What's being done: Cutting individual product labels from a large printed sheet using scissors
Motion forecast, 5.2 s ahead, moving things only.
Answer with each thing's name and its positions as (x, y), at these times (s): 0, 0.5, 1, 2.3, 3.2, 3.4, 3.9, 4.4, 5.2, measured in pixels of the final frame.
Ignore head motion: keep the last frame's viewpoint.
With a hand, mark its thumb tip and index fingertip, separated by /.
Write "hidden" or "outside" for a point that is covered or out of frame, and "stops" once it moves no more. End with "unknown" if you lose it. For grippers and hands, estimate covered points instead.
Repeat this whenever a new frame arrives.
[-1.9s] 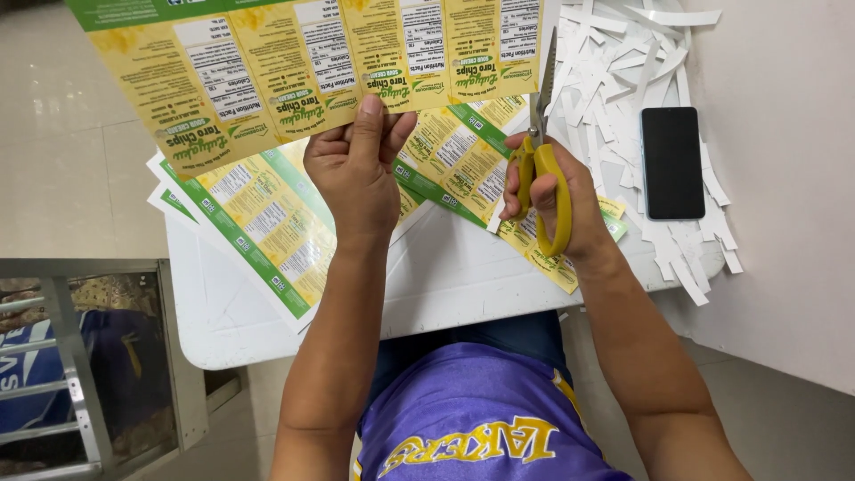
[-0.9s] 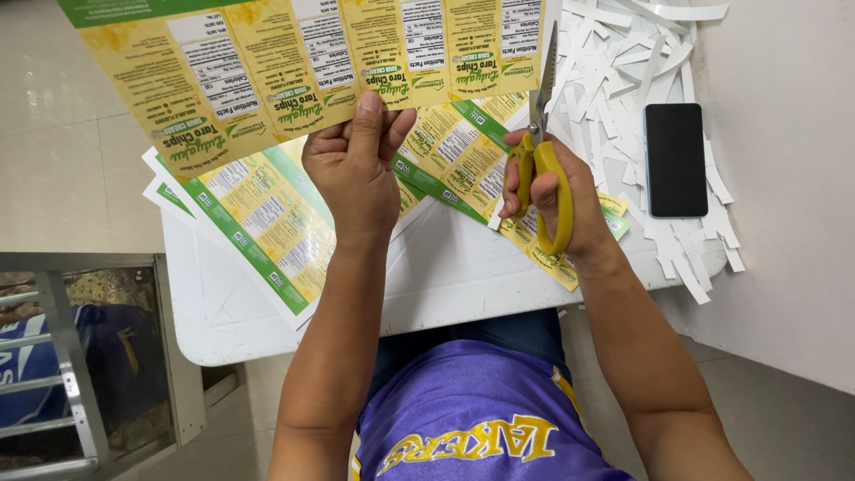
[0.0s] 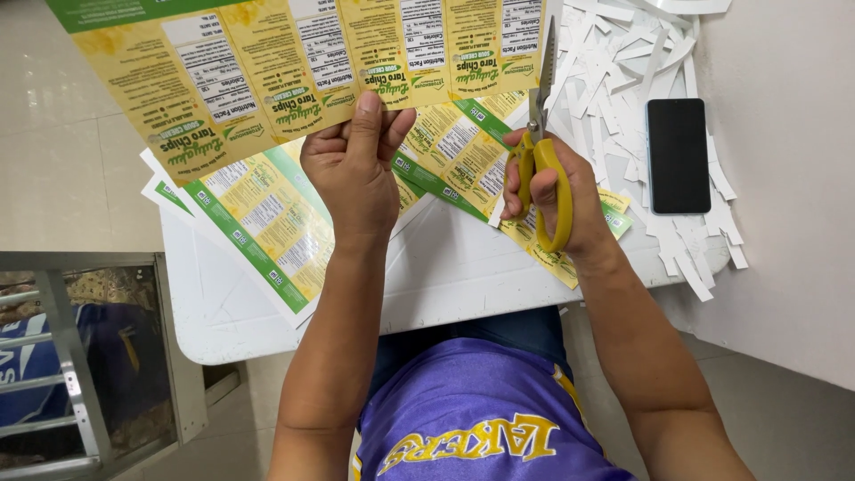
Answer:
yellow-handled scissors: (537, 139) (539, 140) (538, 138) (550, 140) (553, 143) (554, 143) (553, 142) (551, 141) (558, 130)
yellow-green label strip: (321, 48) (321, 49) (323, 51) (356, 66) (365, 74) (369, 79) stops
left hand: (368, 101)/(369, 95) (368, 100)/(369, 94) (369, 100)/(370, 94) (384, 117)/(387, 116) (388, 124)/(388, 122) (389, 126)/(390, 125) (391, 125)/(391, 123) (390, 126)/(388, 123) (390, 133)/(390, 133)
right hand: (548, 176)/(503, 143) (542, 176)/(505, 147) (537, 174)/(505, 148) (551, 174)/(515, 145) (559, 167)/(517, 142) (558, 168)/(517, 147) (549, 170)/(519, 147) (553, 159)/(513, 147) (566, 145)/(523, 163)

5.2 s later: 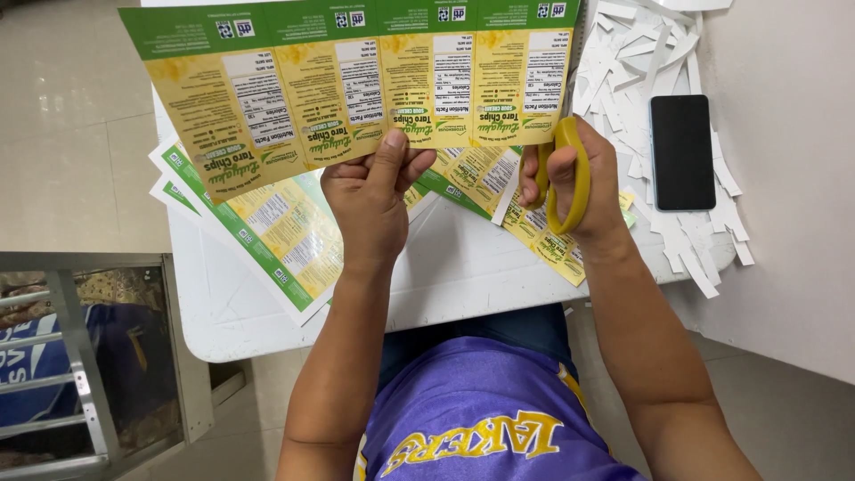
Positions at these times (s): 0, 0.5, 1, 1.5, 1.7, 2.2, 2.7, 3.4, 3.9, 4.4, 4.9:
yellow-handled scissors: (562, 131) (564, 129) (582, 108) (662, 153) (631, 159) (547, 112) (603, 80) (543, 164) (529, 192) (498, 197) (471, 189)
yellow-green label strip: (375, 86) (380, 84) (363, 71) (355, 112) (416, 144) (474, 165) (496, 155) (475, 175) (457, 189) (444, 213) (369, 237)
yellow-green label strip: (516, 176) (516, 176) (516, 176) (516, 176) (516, 176) (516, 176) (516, 176) (505, 180) (500, 200) (497, 232) (398, 264)
yellow-green label strip: (444, 168) (444, 168) (444, 168) (444, 168) (444, 168) (444, 168) (444, 168) (444, 168) (398, 208) (407, 233) (403, 274)
large printed label sheet: (309, 184) (309, 184) (309, 184) (309, 184) (309, 184) (309, 184) (309, 184) (278, 191) (294, 175) (290, 130) (290, 130)
left hand: (395, 134)/(395, 134) (397, 133)/(396, 131) (383, 118)/(395, 131) (366, 151)/(344, 162) (414, 182)/(403, 161) (446, 196)/(418, 188) (470, 200)/(458, 179) (293, 231)/(260, 205) (396, 178)/(349, 136) (383, 204)/(325, 157) (272, 249)/(270, 242)
right hand: (571, 146)/(528, 163) (560, 145)/(531, 157) (647, 85)/(544, 114) (729, 150)/(610, 156) (593, 177)/(599, 170) (516, 138)/(565, 121) (597, 91)/(612, 76) (532, 193)/(558, 153) (523, 223)/(532, 183) (494, 225)/(502, 186) (458, 222)/(464, 174)

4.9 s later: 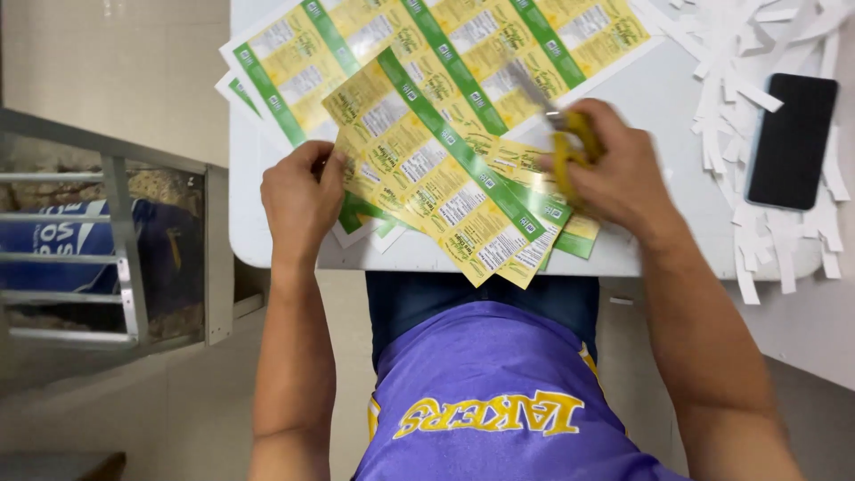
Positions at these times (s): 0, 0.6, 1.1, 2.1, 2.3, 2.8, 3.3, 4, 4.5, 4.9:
yellow-handled scissors: (564, 130) (721, 146) (713, 38) outside outside (596, 74) (544, 65) (535, 56) stops
yellow-green label strip: (441, 163) (407, 100) outside outside outside outside outside outside stops
yellow-green label strip: (461, 200) (446, 190) stops
yellow-green label strip: (461, 214) (487, 188) stops
left hand: (340, 157)/(337, 151) (318, 42)/(315, 54) outside outside outside outside outside/(516, 0) outside/(509, 22) outside/(509, 25) outside/(508, 29)
right hand: (540, 163)/(559, 112) (675, 182)/(701, 142) (649, 63)/(680, 48) outside outside (612, 96)/(558, 83) (539, 90)/(509, 67) (536, 88)/(500, 62) (532, 84)/(498, 65) (533, 85)/(500, 71)

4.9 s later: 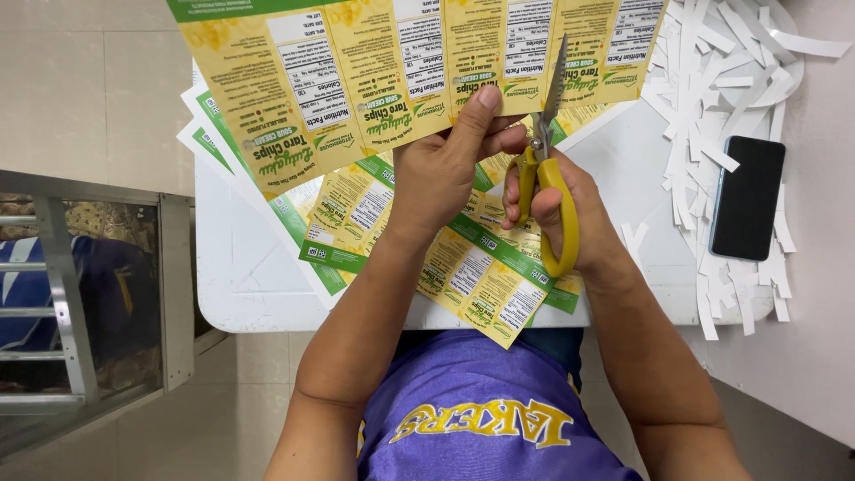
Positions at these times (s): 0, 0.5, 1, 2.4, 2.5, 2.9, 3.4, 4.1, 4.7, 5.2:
yellow-green label strip: (441, 56) (442, 55) (445, 53) (452, 54) (461, 66) (466, 73) (462, 74) (469, 91) (467, 100) (468, 105)
left hand: (495, 96)/(516, 127) (498, 96)/(516, 119) (492, 103)/(511, 122) (495, 111)/(518, 135) (504, 117)/(523, 140) (506, 118)/(531, 148) (501, 119)/(525, 148) (508, 136)/(530, 165) (503, 148)/(514, 170) (500, 154)/(510, 176)
right hand: (550, 200)/(502, 156) (544, 199)/(504, 160) (538, 203)/(508, 170) (540, 201)/(512, 169) (544, 193)/(515, 170) (546, 191)/(519, 174) (529, 197)/(520, 182) (542, 184)/(525, 181) (540, 173)/(522, 179) (539, 181)/(524, 184)

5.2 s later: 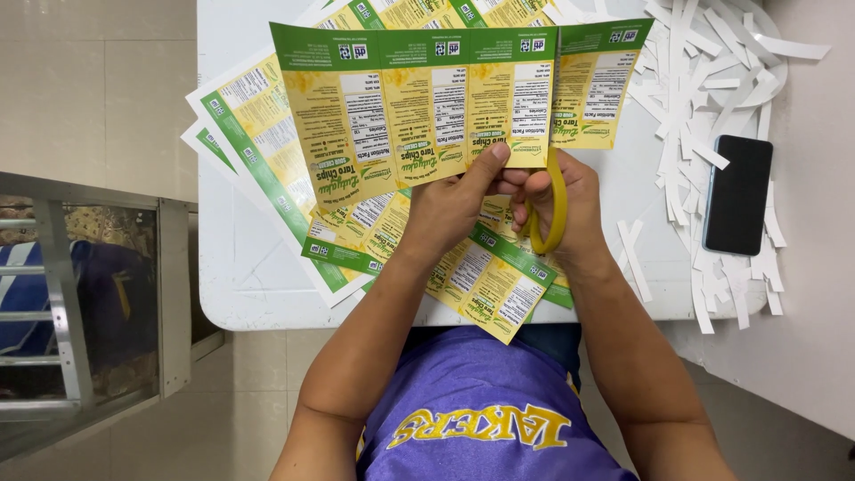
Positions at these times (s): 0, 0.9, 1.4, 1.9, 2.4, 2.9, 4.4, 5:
yellow-handled scissors: (552, 158) (587, 139) (548, 200) (528, 183) (527, 175) stops
yellow-green label strip: (468, 102) (438, 129) (408, 48) (475, 54) (483, 63) stops
left hand: (498, 148)/(508, 170) (499, 177)/(495, 181) (432, 102)/(457, 121) (490, 104)/(508, 114) (496, 111)/(510, 125) (497, 111)/(513, 130) (497, 109)/(514, 118) (500, 116)/(507, 122)
right hand: (536, 172)/(521, 178) (531, 168)/(545, 147) (554, 237)/(507, 191) (535, 229)/(490, 185) (533, 216)/(494, 191) (532, 215)/(491, 186) (524, 211)/(501, 202) (520, 214)/(503, 206)

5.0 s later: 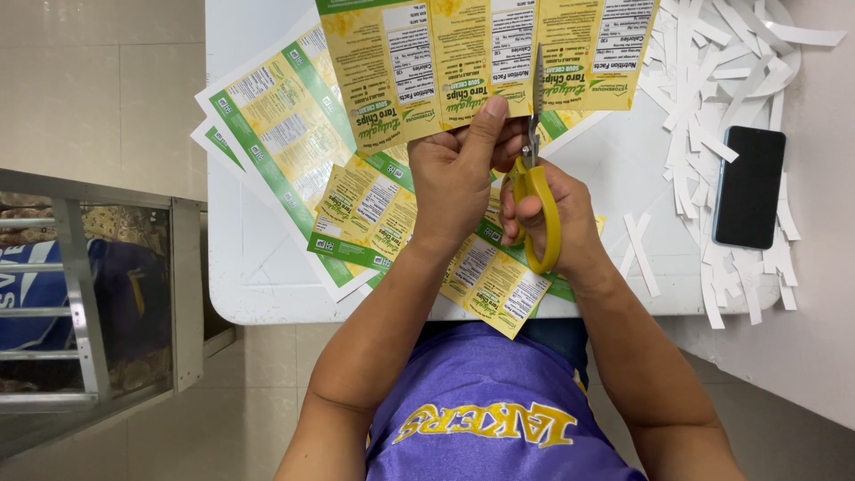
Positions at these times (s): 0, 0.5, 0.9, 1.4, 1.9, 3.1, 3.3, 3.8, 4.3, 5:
yellow-handled scissors: (530, 163) (534, 163) (540, 163) (545, 159) (542, 157) (549, 152) stops
yellow-green label strip: (486, 51) (489, 50) (501, 56) (504, 72) (503, 74) (509, 81) (511, 83) (512, 84) (504, 89) (488, 93)
left hand: (500, 108)/(508, 113) (502, 109)/(509, 115) (511, 114)/(512, 118) (508, 120)/(521, 147) (515, 121)/(531, 156) (519, 139)/(525, 164) (518, 139)/(525, 177) (516, 138)/(524, 178) (513, 140)/(519, 180) (532, 135)/(530, 176)
right hand: (522, 205)/(506, 199) (518, 208)/(511, 200) (541, 202)/(506, 182) (547, 201)/(508, 163) (535, 196)/(508, 160) (541, 188)/(518, 165) (540, 183)/(519, 183) (532, 184)/(531, 181) (532, 177)/(523, 175) (542, 176)/(534, 152)

